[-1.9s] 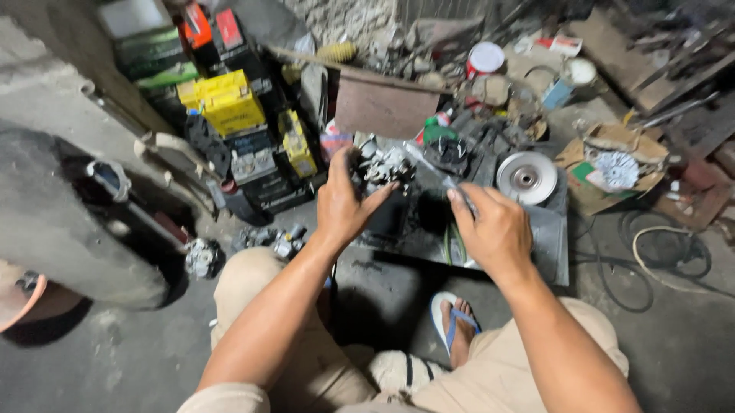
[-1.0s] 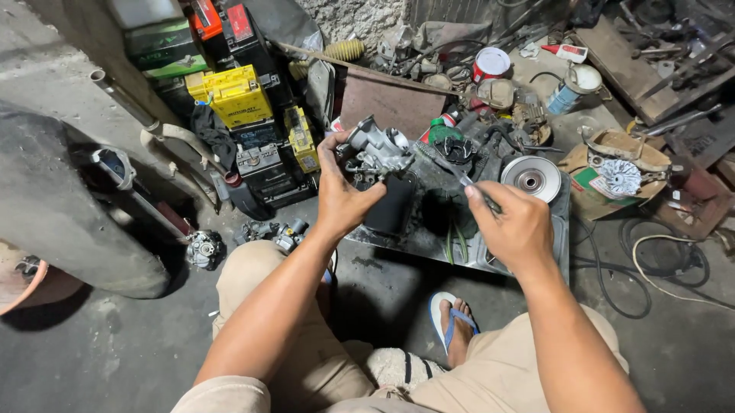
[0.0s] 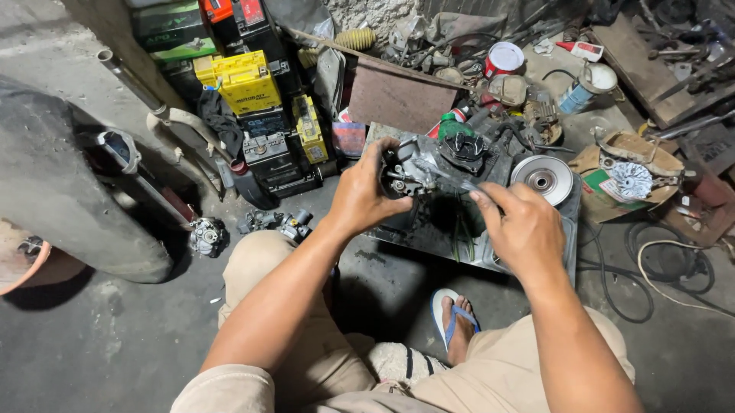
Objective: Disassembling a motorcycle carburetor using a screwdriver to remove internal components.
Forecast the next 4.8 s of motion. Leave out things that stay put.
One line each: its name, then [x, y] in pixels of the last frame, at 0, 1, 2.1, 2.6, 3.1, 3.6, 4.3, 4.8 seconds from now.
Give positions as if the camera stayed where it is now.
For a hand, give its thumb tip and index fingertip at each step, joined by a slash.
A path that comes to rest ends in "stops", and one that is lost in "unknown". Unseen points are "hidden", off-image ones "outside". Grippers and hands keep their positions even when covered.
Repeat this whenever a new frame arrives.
grey toothbrush: [463, 184] [455, 191] [458, 198] [461, 194] [457, 194] [448, 195] [458, 194] [459, 197]
right hand: [477, 198]/[480, 192] [464, 202]/[467, 195] [475, 214]/[474, 210] [480, 211]/[479, 207] [471, 211]/[472, 209] [462, 212]/[457, 212] [473, 211]/[476, 203] [476, 209]/[477, 203]

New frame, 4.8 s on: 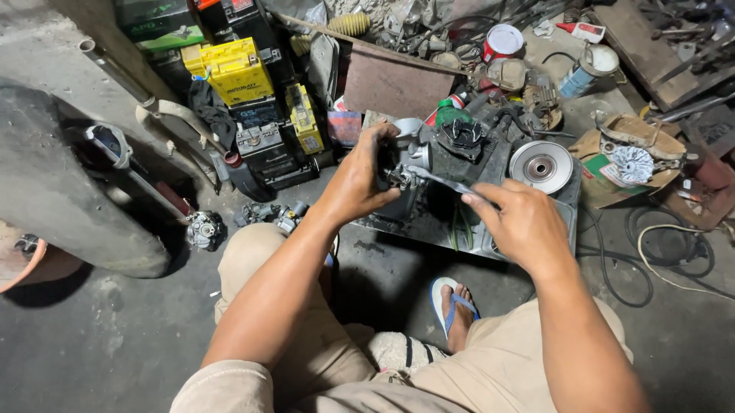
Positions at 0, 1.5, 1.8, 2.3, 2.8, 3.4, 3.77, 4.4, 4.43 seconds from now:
silver metal carburetor body: [402, 156] [400, 144] [396, 140] [401, 145] [404, 145] [406, 151] [397, 150] stops
grey toothbrush: [455, 186] [453, 187] [457, 188] [453, 195] [458, 189] [450, 204] [474, 177] [456, 186] [453, 186]
left hand: [398, 191]/[391, 132] [403, 179]/[381, 139] [407, 168]/[371, 136] [403, 171]/[384, 142] [407, 166]/[383, 144] [405, 178]/[392, 144] [397, 181]/[378, 125] stops
right hand: [472, 199]/[473, 192] [465, 205]/[474, 197] [472, 206]/[483, 198] [467, 209]/[476, 200] [478, 203]/[478, 196] [470, 216]/[470, 220] [488, 193]/[487, 191] [471, 199]/[476, 196] [472, 198]/[476, 195]

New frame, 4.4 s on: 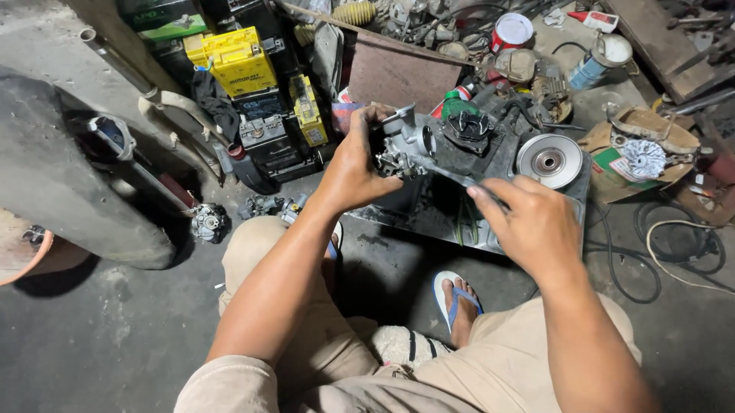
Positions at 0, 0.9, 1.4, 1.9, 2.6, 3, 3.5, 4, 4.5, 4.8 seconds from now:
silver metal carburetor body: [403, 143] [387, 132] [389, 125] [396, 135] [388, 137] [395, 137] [389, 140] [387, 140] [388, 139] [398, 154]
grey toothbrush: [461, 179] [492, 153] [485, 151] [447, 152] [456, 165] [482, 149] [466, 161] [473, 161] [460, 162] [465, 170]
left hand: [398, 172]/[381, 112] [382, 137]/[376, 128] [378, 119]/[387, 133] [359, 114]/[408, 136] [355, 117]/[401, 142] [363, 113]/[407, 137] [362, 120]/[397, 142] [364, 122]/[394, 146] [366, 125]/[394, 148] [381, 127]/[403, 159]
right hand: [480, 192]/[484, 188] [510, 158]/[507, 161] [498, 162]/[494, 167] [457, 164]/[452, 162] [466, 179]/[467, 176] [490, 164]/[490, 162] [484, 176]/[484, 168] [492, 176]/[493, 165] [475, 178]/[475, 167] [487, 182]/[490, 173]

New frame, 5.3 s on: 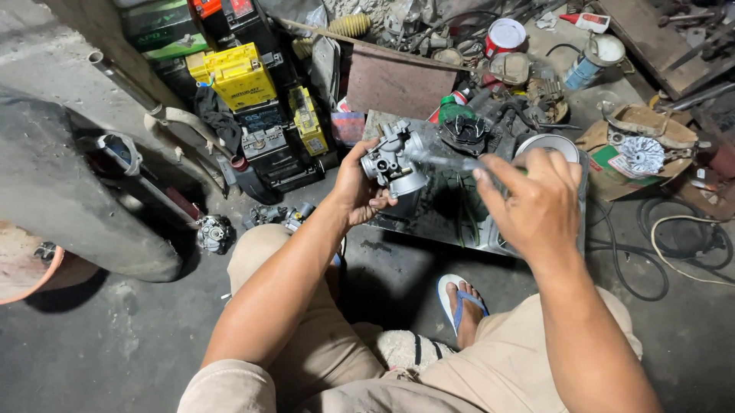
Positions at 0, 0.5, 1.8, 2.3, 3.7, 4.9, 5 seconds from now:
grey toothbrush: [465, 164] [457, 170] [452, 162] [445, 171] [465, 165] [432, 184] [432, 184]
left hand: [378, 134]/[394, 167] [374, 136]/[394, 167] [381, 135]/[409, 163] [378, 136]/[407, 165] [385, 142]/[391, 159] stops
right hand: [481, 174]/[486, 166] [472, 186]/[476, 176] [466, 177]/[464, 167] [462, 186]/[456, 176] [479, 180]/[489, 174] [444, 198]/[446, 188] [443, 198]/[447, 189]

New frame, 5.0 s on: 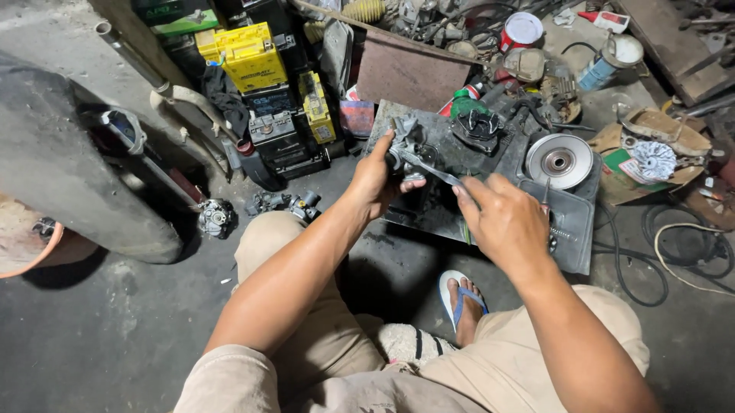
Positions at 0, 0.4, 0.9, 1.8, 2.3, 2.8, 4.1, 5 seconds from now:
silver metal carburetor body: [408, 149] [407, 148] [408, 148] [408, 146] [404, 142] [397, 131] [410, 133] [402, 134]
grey toothbrush: [447, 179] [442, 178] [447, 172] [451, 165] [448, 170] [468, 167] [465, 178] [483, 169]
left hand: [394, 128]/[400, 146] [394, 128]/[403, 147] [391, 130]/[403, 146] [392, 126]/[408, 145] [388, 126]/[401, 141] [376, 117]/[400, 138] [388, 115]/[415, 139] [384, 118]/[408, 142]
right hand: [458, 194]/[462, 184] [451, 193]/[457, 186] [458, 189]/[465, 185] [462, 183]/[469, 178] [459, 187]/[466, 181] [481, 182]/[486, 178] [477, 194]/[486, 187] [496, 183]/[504, 178]

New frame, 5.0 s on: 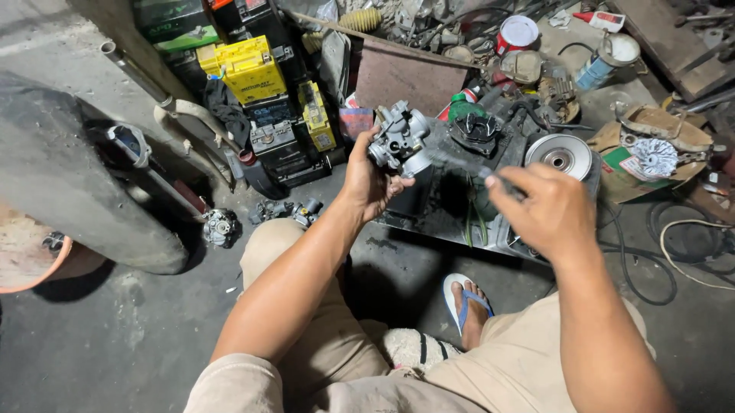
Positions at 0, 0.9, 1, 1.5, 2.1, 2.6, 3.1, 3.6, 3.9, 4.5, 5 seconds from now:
silver metal carburetor body: [399, 139] [409, 147] [413, 149] [416, 147] [427, 149] [448, 156] [456, 146] [447, 176] [435, 142] [416, 128] [386, 136]
grey toothbrush: [479, 171] [468, 180] [456, 186] [450, 184] [479, 132] [462, 119] [476, 97] [447, 127] [477, 112] [446, 184] [448, 182]
left hand: [380, 124]/[405, 147] [391, 130]/[409, 148] [395, 129]/[415, 150] [407, 133]/[413, 146] [414, 130]/[412, 148] [424, 135]/[424, 149] [436, 142]/[405, 134] [462, 169]/[447, 160] [449, 122]/[431, 137] [422, 110]/[408, 126] [383, 120]/[385, 141]
right hand: [492, 184]/[500, 179] [482, 193]/[491, 185] [470, 196]/[479, 189] [458, 191]/[466, 183] [458, 174]/[478, 146] [436, 160]/[458, 137] [459, 136]/[471, 153] [458, 153]/[458, 143] [495, 123]/[483, 140] [454, 189]/[456, 183] [461, 187]/[464, 182]

